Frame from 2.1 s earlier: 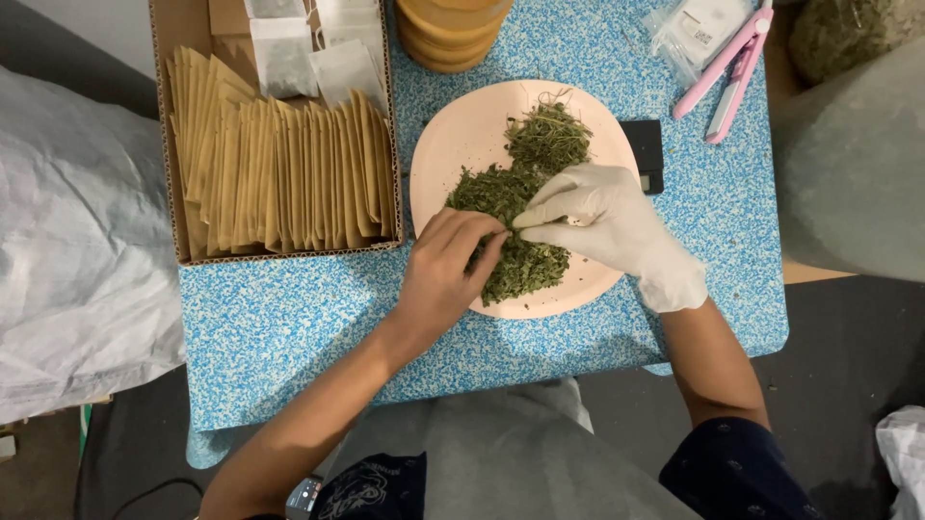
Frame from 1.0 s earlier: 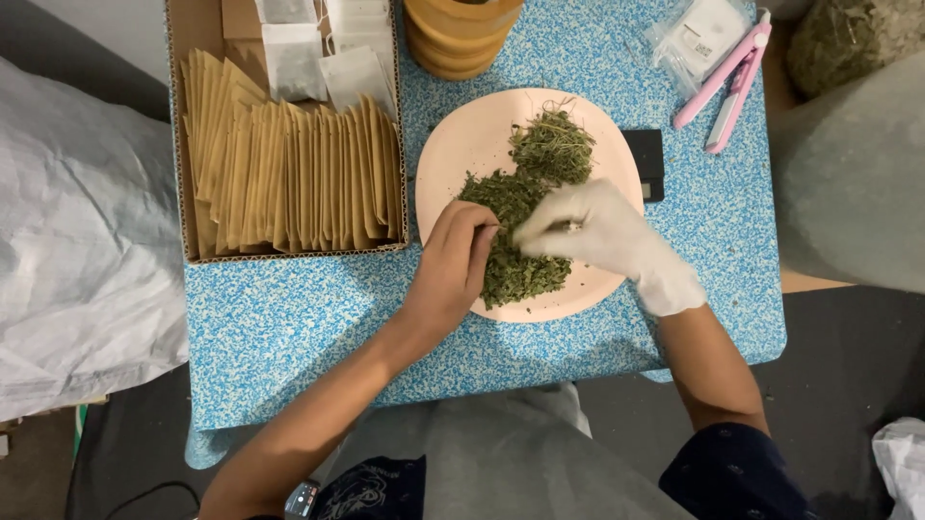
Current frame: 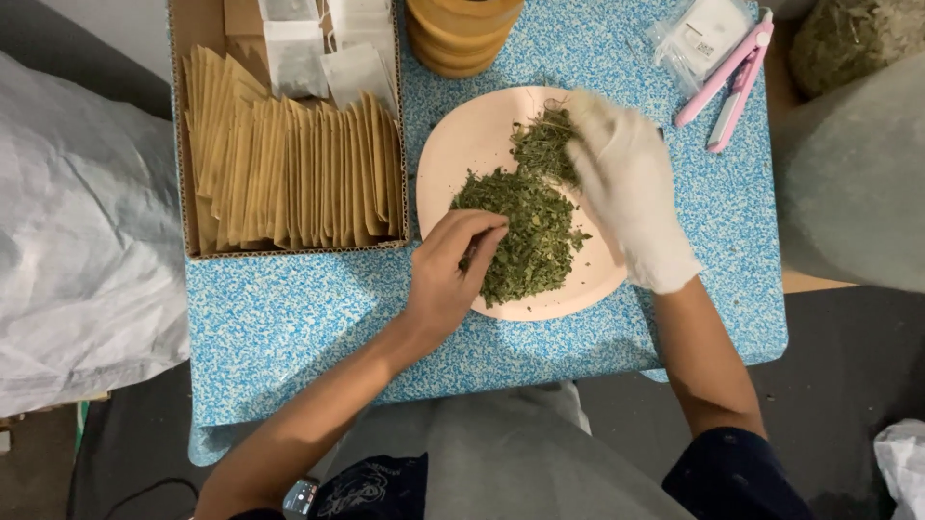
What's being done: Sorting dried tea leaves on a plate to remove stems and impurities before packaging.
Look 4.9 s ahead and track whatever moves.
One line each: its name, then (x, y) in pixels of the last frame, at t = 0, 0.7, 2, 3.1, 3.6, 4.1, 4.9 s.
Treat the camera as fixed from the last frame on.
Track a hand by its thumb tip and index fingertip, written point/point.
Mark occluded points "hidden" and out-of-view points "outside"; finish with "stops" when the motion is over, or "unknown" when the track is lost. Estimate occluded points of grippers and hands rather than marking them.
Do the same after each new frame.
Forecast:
left hand: (503, 236)/(507, 221) (505, 233)/(487, 221) (495, 234)/(500, 231) (501, 229)/(498, 228) (503, 237)/(499, 242) (489, 226)/(490, 225) (515, 249)/(512, 249)
right hand: (565, 132)/(562, 62) (512, 229)/(508, 221) (507, 238)/(522, 227) (555, 181)/(557, 174) (560, 173)/(568, 168) (519, 251)/(510, 241) (518, 246)/(522, 240)

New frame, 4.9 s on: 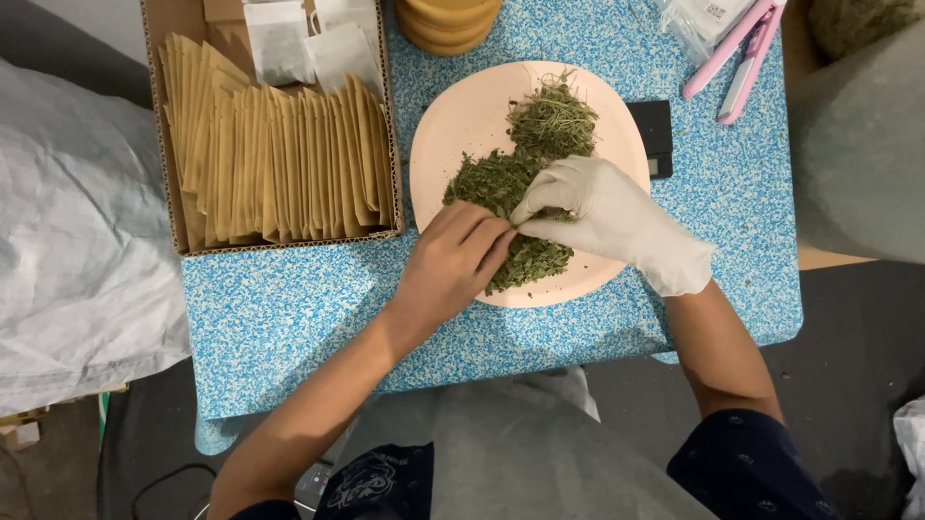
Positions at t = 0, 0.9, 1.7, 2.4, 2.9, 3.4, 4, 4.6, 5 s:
left hand: (513, 233)/(510, 234) (497, 219)/(499, 205) (479, 215)/(491, 199) (503, 230)/(502, 234) (500, 228)/(505, 234) (497, 231)/(508, 208) (470, 233)/(500, 216) (480, 250)/(496, 221) (490, 257)/(495, 237)
right hand: (517, 229)/(521, 223) (570, 109)/(574, 75) (492, 240)/(507, 225) (508, 234)/(512, 223) (514, 224)/(520, 211) (568, 108)/(568, 115) (520, 214)/(522, 207) (531, 211)/(532, 201) (517, 227)/(526, 213)

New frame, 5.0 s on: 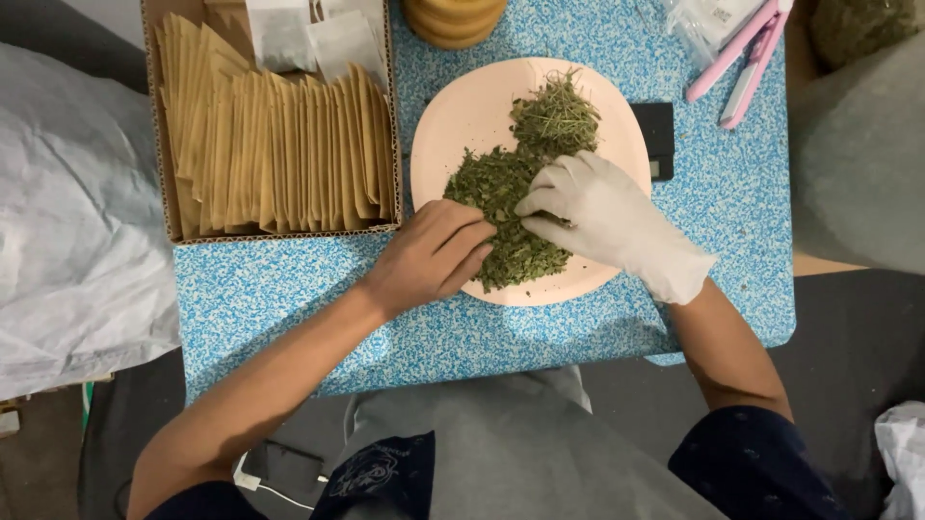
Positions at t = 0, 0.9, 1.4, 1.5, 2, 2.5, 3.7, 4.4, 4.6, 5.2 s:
left hand: (490, 253)/(496, 234) (497, 234)/(500, 232) (492, 248)/(493, 231) (489, 246)/(493, 230) (493, 244)/(496, 226) stops
right hand: (518, 224)/(527, 210) (505, 227)/(509, 221) (566, 114)/(572, 83) (549, 140)/(546, 141) (500, 244)/(514, 221) (498, 238)/(510, 227) (508, 231)/(502, 224) (523, 213)/(505, 205) (518, 220)/(512, 215) (528, 233)/(534, 226)

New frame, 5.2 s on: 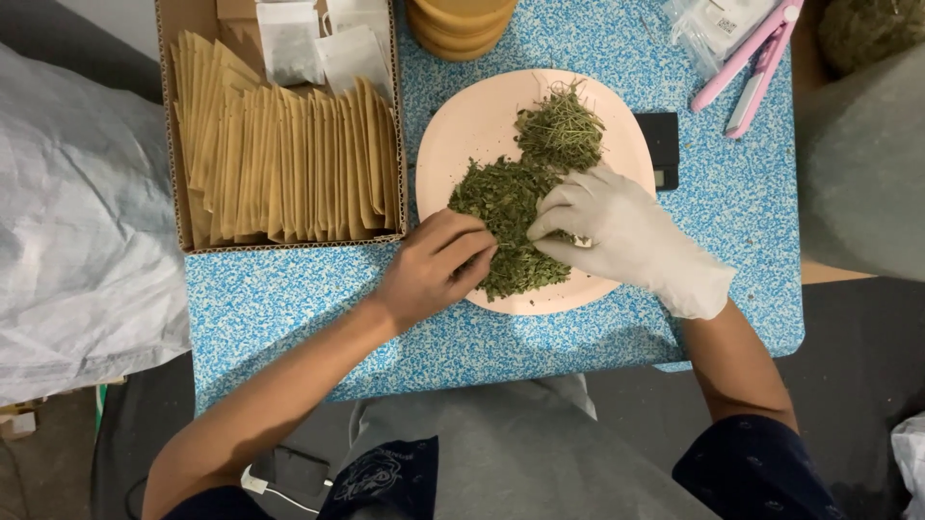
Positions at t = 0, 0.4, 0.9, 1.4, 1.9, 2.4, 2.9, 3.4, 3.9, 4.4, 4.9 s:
left hand: (496, 248)/(498, 249) (499, 254)/(503, 255) (504, 254)/(503, 254) (494, 249)/(498, 249) (491, 245)/(497, 223) (490, 235)/(498, 224) (511, 255)/(508, 239) (500, 241)/(498, 239) (501, 242)/(502, 230) (504, 248)/(505, 233) (503, 250)/(503, 248)
right hand: (531, 243)/(537, 236) (513, 251)/(517, 246) (507, 249)/(514, 246) (501, 248)/(497, 246) (577, 94)/(575, 65) (523, 226)/(519, 216) (512, 242)/(517, 235) (543, 205)/(546, 201) (568, 162)/(563, 159) (520, 250)/(533, 229) (514, 249)/(526, 239)

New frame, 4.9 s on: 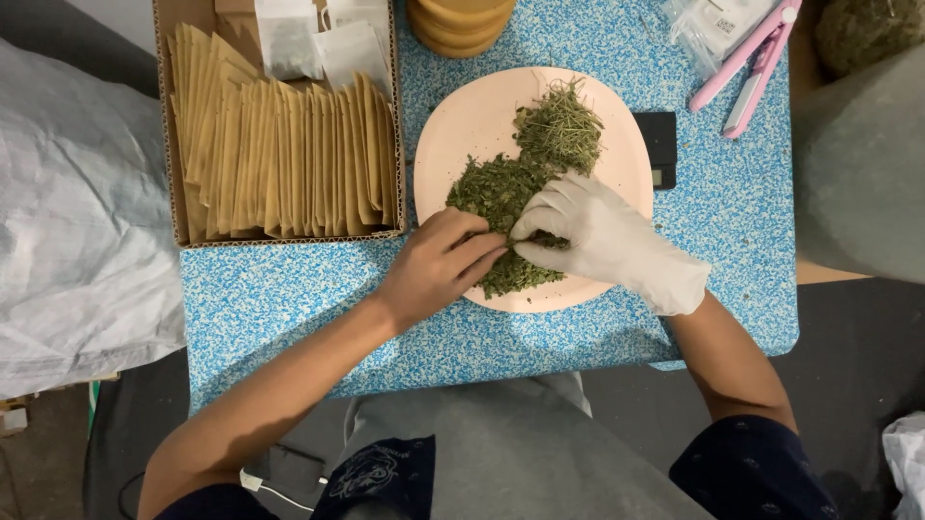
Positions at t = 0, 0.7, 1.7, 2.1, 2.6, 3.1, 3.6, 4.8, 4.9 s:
left hand: (501, 248)/(501, 246) (496, 241)/(497, 245) (497, 240)/(494, 242) (497, 241)/(496, 241) (494, 239)/(496, 239) (489, 249)/(496, 249) (484, 242)/(498, 247) (485, 238)/(491, 215) (477, 237)/(491, 222)
right hand: (511, 247)/(523, 237) (509, 255)/(504, 226) (505, 249)/(508, 241) (499, 262)/(498, 231) (557, 140)/(565, 138) (500, 247)/(490, 223) (498, 249)/(500, 251) (511, 222)/(523, 209) (510, 244)/(528, 225)

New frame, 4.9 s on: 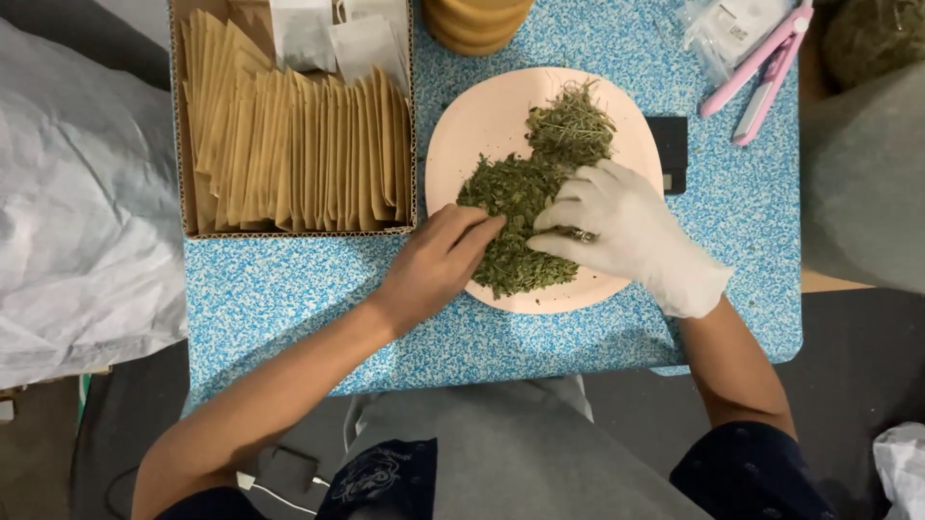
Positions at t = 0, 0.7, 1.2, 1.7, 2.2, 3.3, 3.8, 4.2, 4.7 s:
left hand: (489, 237)/(504, 223) (504, 278)/(501, 254) (497, 264)/(498, 263) (497, 250)/(502, 246) (504, 254)/(508, 254) (501, 254)/(505, 256) (496, 252)/(505, 254) (500, 256)/(503, 256) (500, 248)/(505, 245)
right hand: (523, 246)/(540, 227) (522, 264)/(535, 252) (519, 260)/(533, 251) (517, 273)/(527, 262) (519, 258)/(522, 251) (520, 253)/(522, 247) (512, 258)/(519, 240) (509, 259)/(505, 241) (508, 237)/(509, 237)

